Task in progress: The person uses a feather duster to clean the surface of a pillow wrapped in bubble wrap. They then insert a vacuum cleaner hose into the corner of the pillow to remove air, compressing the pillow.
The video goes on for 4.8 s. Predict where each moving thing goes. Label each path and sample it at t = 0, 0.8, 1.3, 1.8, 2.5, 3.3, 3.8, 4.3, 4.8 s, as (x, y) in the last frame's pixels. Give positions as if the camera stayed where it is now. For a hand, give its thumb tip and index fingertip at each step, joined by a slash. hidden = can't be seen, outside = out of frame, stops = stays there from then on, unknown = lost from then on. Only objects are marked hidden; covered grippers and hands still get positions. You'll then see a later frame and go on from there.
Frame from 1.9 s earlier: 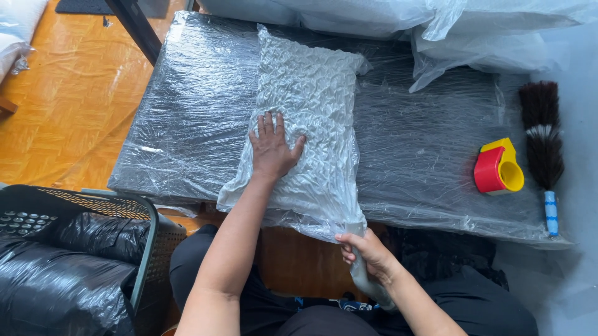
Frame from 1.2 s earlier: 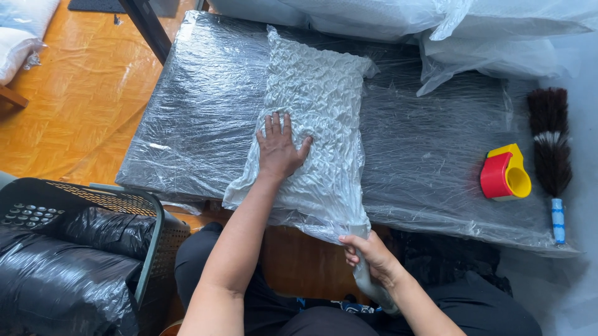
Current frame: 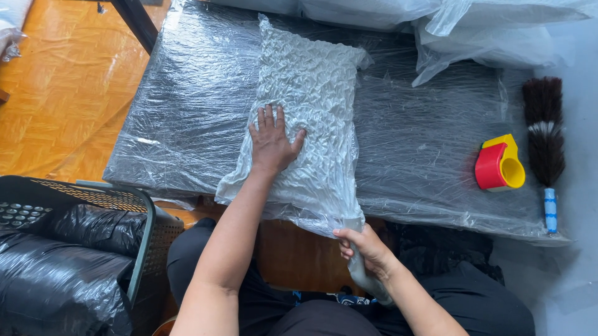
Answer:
vacuum hose with grey nozzle: (363, 276) (363, 276) (370, 280) (364, 275) (363, 274) (362, 270) (361, 266) stops
left hand: (303, 132)/(277, 108) (303, 133)/(277, 110) (310, 137)/(285, 114) (348, 108)/(330, 78) (342, 98)/(327, 81) (335, 75)/(310, 54) (334, 65)/(300, 54) (331, 67)/(302, 47) (332, 69)/(304, 43)

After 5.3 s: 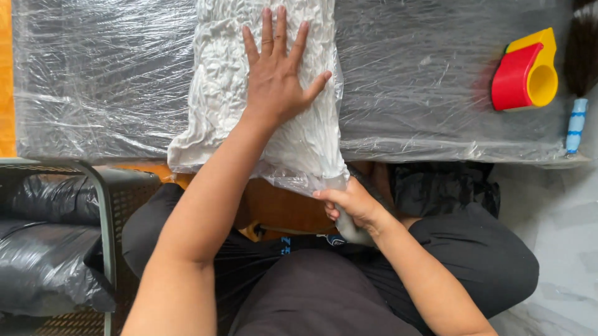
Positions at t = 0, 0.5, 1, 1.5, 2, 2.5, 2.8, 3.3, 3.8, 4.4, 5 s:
white pillow in clear plastic bag: (264, 70) (264, 77) (264, 76) (263, 77) (262, 78) (262, 78) (261, 79) (261, 77) (263, 70) (266, 87) (269, 97)
vacuum hose with grey nozzle: (348, 228) (349, 234) (348, 236) (348, 237) (348, 237) (347, 236) (348, 236) (348, 237) (348, 238) (354, 247) (356, 253)
left hand: (329, 74)/(304, 20) (324, 71)/(303, 18) (323, 71)/(303, 18) (322, 71)/(302, 18) (321, 71)/(301, 18) (321, 70)/(302, 19) (319, 70)/(301, 19) (318, 68)/(301, 17) (313, 73)/(293, 27) (361, 237)/(347, 225) (358, 238)/(355, 238)
right hand: (320, 197)/(323, 194) (320, 201)/(326, 202) (320, 202)/(321, 201) (319, 203)/(321, 203) (319, 203)/(321, 204) (318, 203)/(318, 201) (318, 203)/(318, 202) (318, 203)/(319, 203) (320, 203)/(323, 201) (317, 208)/(332, 215) (317, 214)/(333, 222)

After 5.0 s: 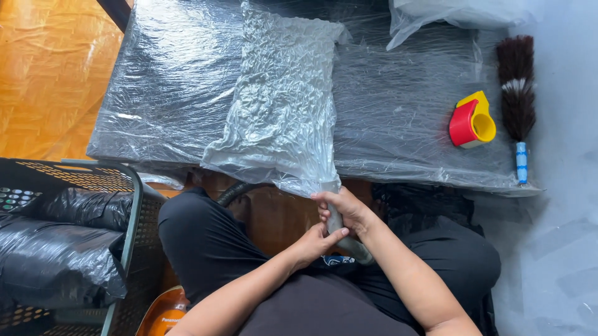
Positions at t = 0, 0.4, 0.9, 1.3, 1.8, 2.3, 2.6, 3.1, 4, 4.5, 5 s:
white pillow in clear plastic bag: (283, 101) (281, 98) (277, 97) (278, 97) (278, 97) (284, 89) (286, 91) (287, 92) (285, 88) (283, 88) (281, 100)
vacuum hose with grey nozzle: (342, 239) (339, 239) (339, 238) (339, 239) (338, 240) (316, 236) (303, 223) (321, 191) (327, 176) (326, 175) (302, 181)
left hand: (344, 231)/(343, 236) (345, 229)/(343, 234) (349, 227)/(347, 233) (348, 230)/(345, 234) (350, 243)/(346, 241) (314, 223)/(313, 226) (293, 205)/(290, 218) (308, 180)/(312, 189) (335, 173)/(340, 167) (336, 180)/(340, 178) (263, 228)/(276, 229)
right hand: (311, 194)/(323, 201) (311, 188)/(320, 192) (310, 185)/(317, 189) (310, 180)/(316, 185) (312, 174)/(319, 178) (328, 176)/(334, 166) (348, 171)/(352, 163) (349, 166)/(354, 178) (345, 167)/(351, 179) (344, 169)/(350, 176) (342, 172)/(353, 173)

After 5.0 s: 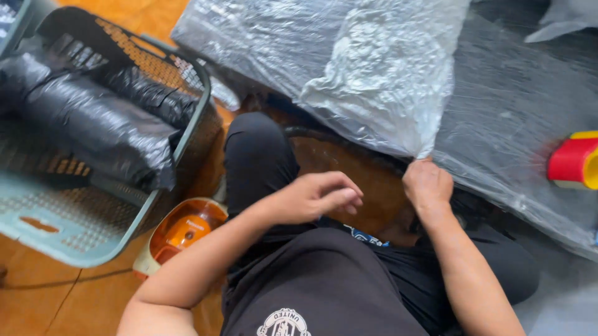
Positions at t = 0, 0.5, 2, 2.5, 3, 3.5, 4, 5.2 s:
white pillow in clear plastic bag: (392, 61) (366, 82) (390, 58) (399, 59) (413, 46) (476, 105) (462, 111) (456, 66)
left hand: (346, 192)/(354, 197) (163, 283)/(143, 302) (244, 109)/(233, 120) (358, 63)/(325, 61) (419, 26)/(385, 31) (463, 168)/(473, 133) (428, 90)/(391, 84) (501, 84)/(494, 59)
right hand: (422, 165)/(429, 170) (410, 155)/(423, 162) (414, 168)/(417, 172) (414, 170)/(413, 177) (401, 179)/(402, 183) (374, 183)/(367, 206) (383, 193)/(375, 206) (462, 178)/(445, 193)

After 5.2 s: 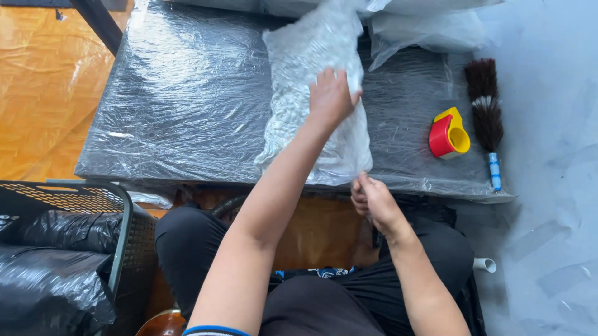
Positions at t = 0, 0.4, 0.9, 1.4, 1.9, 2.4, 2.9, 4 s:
white pillow in clear plastic bag: (313, 98) (322, 112) (300, 94) (298, 103) (298, 106) (300, 107) (301, 97) (286, 102)
left hand: (354, 96)/(339, 82) (300, 125)/(267, 120) (270, 97)/(248, 101) (289, 139)/(284, 150) (336, 185)/(339, 187) (335, 183)/(335, 184) (337, 187)/(338, 187) (322, 186)/(326, 189)
right hand: (361, 175)/(355, 192) (360, 189)/(353, 205) (344, 172)/(339, 190) (338, 183)/(344, 193) (337, 192)/(342, 193) (340, 192)/(342, 181) (340, 199)/(339, 194) (376, 228)/(379, 215)

